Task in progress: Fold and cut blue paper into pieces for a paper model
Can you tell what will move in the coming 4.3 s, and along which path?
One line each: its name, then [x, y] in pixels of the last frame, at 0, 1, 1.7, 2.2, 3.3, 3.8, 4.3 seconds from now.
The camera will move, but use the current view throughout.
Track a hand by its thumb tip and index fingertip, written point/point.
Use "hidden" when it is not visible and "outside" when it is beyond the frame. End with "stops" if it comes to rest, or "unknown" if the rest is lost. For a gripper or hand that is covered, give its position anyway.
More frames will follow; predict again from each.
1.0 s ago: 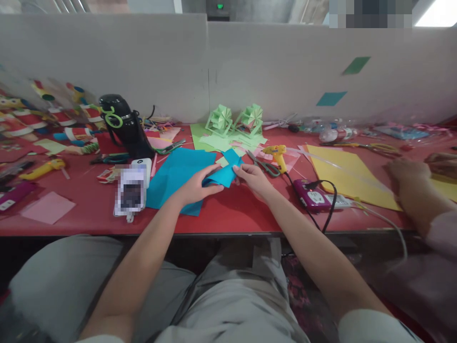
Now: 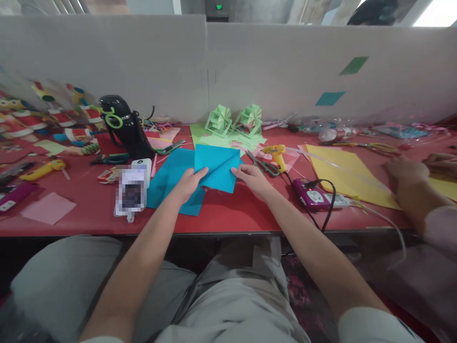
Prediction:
blue paper square: [217, 168] [225, 192] [227, 196] [225, 193] [225, 194] [225, 195] [227, 198]
left hand: [209, 167]/[211, 171] [220, 183]/[216, 184] [230, 178]/[226, 172] [226, 177]/[220, 170] [225, 176]/[220, 171] [224, 175]/[219, 171] [230, 173]/[225, 167]
right hand: [232, 169]/[240, 178] [235, 174]/[230, 172] [228, 175]/[228, 181] [229, 174]/[232, 181] [231, 172]/[238, 183] stops

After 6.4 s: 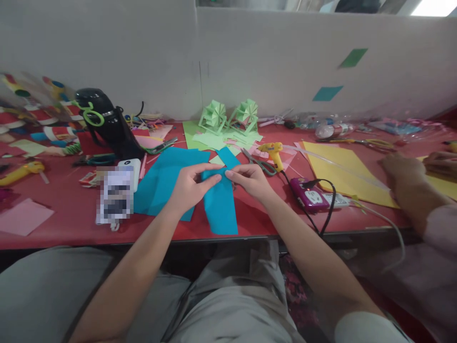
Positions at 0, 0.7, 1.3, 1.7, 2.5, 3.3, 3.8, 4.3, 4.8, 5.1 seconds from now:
blue paper square: [220, 202] [220, 199] [221, 192] [218, 187] [223, 178] [227, 169] [216, 166] [222, 201] stops
left hand: [223, 175]/[224, 167] [218, 171]/[215, 162] [216, 172]/[210, 175] [216, 173]/[207, 186] [221, 180]/[217, 181] [223, 186]/[219, 164] [207, 166]/[206, 167] [219, 183]/[217, 170] [219, 179]/[214, 171] [219, 179]/[214, 172]
right hand: [227, 173]/[229, 183] [227, 171]/[229, 179] [228, 167]/[230, 176] [228, 165]/[228, 172] [235, 159]/[233, 163] [242, 154]/[242, 160] [244, 152]/[238, 152] [224, 174]/[224, 179] stops

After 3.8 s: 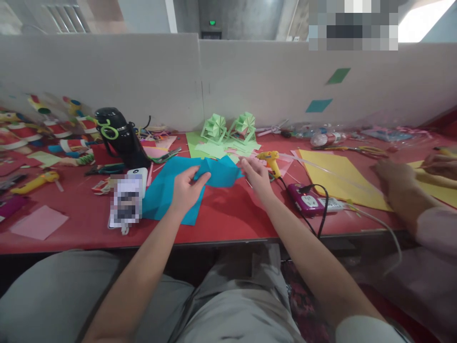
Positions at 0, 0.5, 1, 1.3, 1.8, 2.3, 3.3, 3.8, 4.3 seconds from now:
blue paper square: [218, 173] [225, 206] [224, 206] [225, 206] [224, 206] [220, 206] [219, 198] [219, 192] [222, 185]
left hand: [211, 174]/[209, 174] [221, 189]/[220, 177] [222, 185]/[216, 178] [222, 186]/[216, 179] [222, 186]/[216, 179] [220, 186]/[214, 179] [216, 178]/[209, 184] [219, 180]/[211, 185] [219, 184]/[213, 182]
right hand: [243, 161]/[238, 160] [226, 181]/[226, 186] [226, 179]/[226, 184] [225, 180]/[227, 183] [225, 181]/[226, 183] [225, 181]/[225, 185] [228, 176]/[227, 179] [231, 171]/[230, 174] [235, 167]/[234, 170]

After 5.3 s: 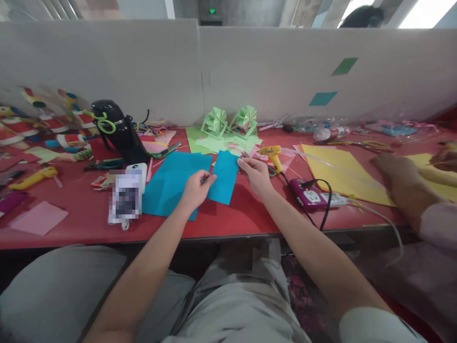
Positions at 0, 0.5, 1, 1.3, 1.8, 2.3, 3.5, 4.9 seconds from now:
blue paper square: [224, 177] [226, 177] [223, 183] [222, 186] [221, 190] [224, 182] [233, 171] [219, 200]
left hand: [216, 175]/[212, 182] [225, 185]/[215, 184] [220, 177]/[215, 180] [221, 179]/[212, 183] [215, 172]/[207, 185] [221, 176]/[208, 189] [226, 184]/[217, 187] [213, 185]/[211, 191]
right hand: [238, 161]/[237, 163] [240, 159]/[239, 162] [235, 164]/[234, 166] [233, 166]/[231, 168] [230, 168]/[228, 170] [234, 163]/[233, 165] [247, 155]/[246, 160] [215, 188]/[219, 193]

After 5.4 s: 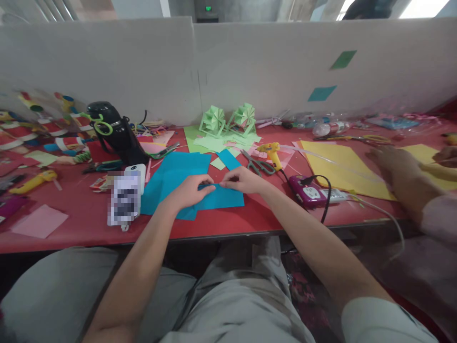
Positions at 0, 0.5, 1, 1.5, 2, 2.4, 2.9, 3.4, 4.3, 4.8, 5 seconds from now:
blue paper square: [220, 196] [219, 193] [220, 185] [223, 186] [220, 185] [217, 191] [219, 190] [220, 192] [223, 196] [222, 188] [224, 185]
left hand: [214, 187]/[214, 189] [211, 185]/[210, 187] [208, 181]/[208, 181] [216, 179]/[213, 175] [210, 171]/[215, 171] [217, 180]/[212, 170] [213, 173]/[214, 176] [218, 183]/[215, 178] [222, 186]/[220, 182] [217, 179]/[216, 178] [217, 180]/[217, 175]
right hand: [220, 185]/[223, 190] [228, 181]/[229, 185] [233, 168]/[230, 169] [225, 175]/[225, 177] [227, 176]/[218, 172] [219, 182]/[215, 174] [220, 181]/[219, 175] [220, 180]/[219, 177] [221, 177]/[221, 180] [220, 186]/[221, 182] [221, 183]/[221, 180]

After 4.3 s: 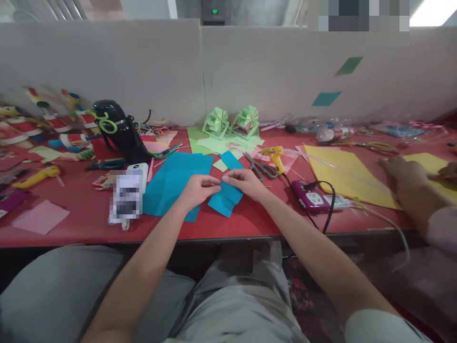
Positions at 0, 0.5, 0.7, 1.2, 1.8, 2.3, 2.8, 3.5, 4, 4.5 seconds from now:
blue paper square: [225, 198] [225, 190] [226, 187] [227, 187] [224, 189] [221, 188] [218, 187] [215, 189] stops
left hand: [224, 188]/[222, 184] [220, 181]/[218, 179] [219, 182]/[220, 177] [220, 183]/[219, 181] [216, 183]/[215, 179] [217, 178]/[217, 176] [209, 172]/[216, 172] [217, 180]/[215, 177] stops
right hand: [224, 179]/[224, 182] [223, 187]/[223, 184] [223, 185]/[224, 181] [225, 188]/[225, 184] [223, 180]/[222, 182] [225, 177]/[223, 182] [224, 179]/[228, 180] [223, 180]/[226, 183] [223, 180]/[227, 184] [224, 176]/[225, 183]

